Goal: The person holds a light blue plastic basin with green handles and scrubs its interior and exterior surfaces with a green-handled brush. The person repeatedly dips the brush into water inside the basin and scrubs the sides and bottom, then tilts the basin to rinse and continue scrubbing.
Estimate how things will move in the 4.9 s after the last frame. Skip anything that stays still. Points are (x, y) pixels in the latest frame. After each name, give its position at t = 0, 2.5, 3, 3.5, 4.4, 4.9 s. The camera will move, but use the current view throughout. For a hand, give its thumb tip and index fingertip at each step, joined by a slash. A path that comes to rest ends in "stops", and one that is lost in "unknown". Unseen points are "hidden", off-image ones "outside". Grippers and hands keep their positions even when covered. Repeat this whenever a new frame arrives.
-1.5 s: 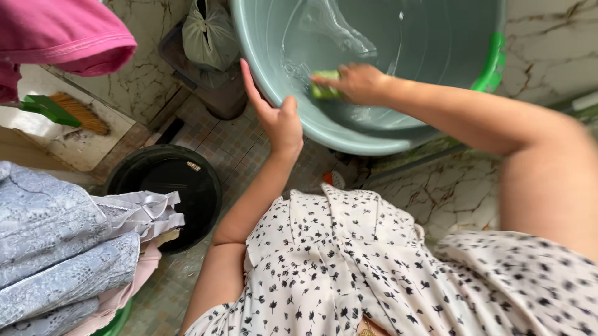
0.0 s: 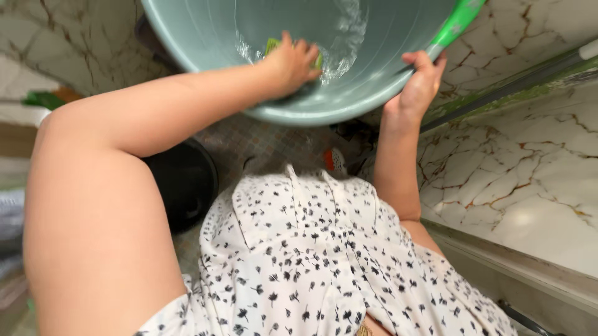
light blue plastic basin with green handles: (313, 33) (306, 9) (301, 29) (310, 22) outside (315, 4)
small green scrub brush: (293, 55) (333, 19) hidden hidden (445, 32) outside
left hand: (292, 81)/(319, 69) (323, 49)/(340, 15) outside outside (450, 33)/outside outside
right hand: (412, 58)/(436, 36) (416, 86)/(440, 67) (419, 90)/(441, 71) (420, 91)/(440, 74) (423, 91)/(445, 69) (423, 91)/(447, 67)

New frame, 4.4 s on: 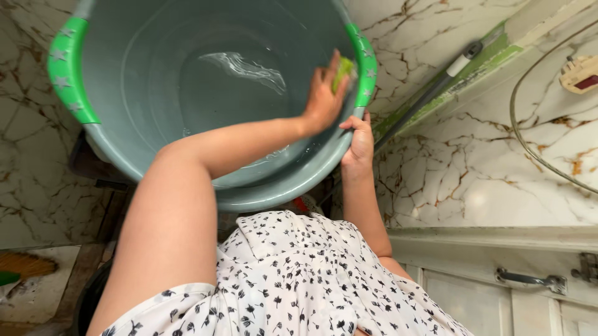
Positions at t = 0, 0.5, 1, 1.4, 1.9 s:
light blue plastic basin with green handles: (217, 82) (233, 85) (227, 92) (229, 105) (231, 104)
small green scrub brush: (342, 74) outside (272, 69) (283, 150) (278, 151)
left hand: (347, 73)/(335, 43) outside (160, 95)/(157, 62) (281, 162)/(281, 141) (284, 152)/(270, 142)
right hand: (346, 122)/(356, 99) (346, 122)/(357, 97) (340, 116)/(350, 89) (335, 112)/(346, 85) (338, 109)/(350, 85)

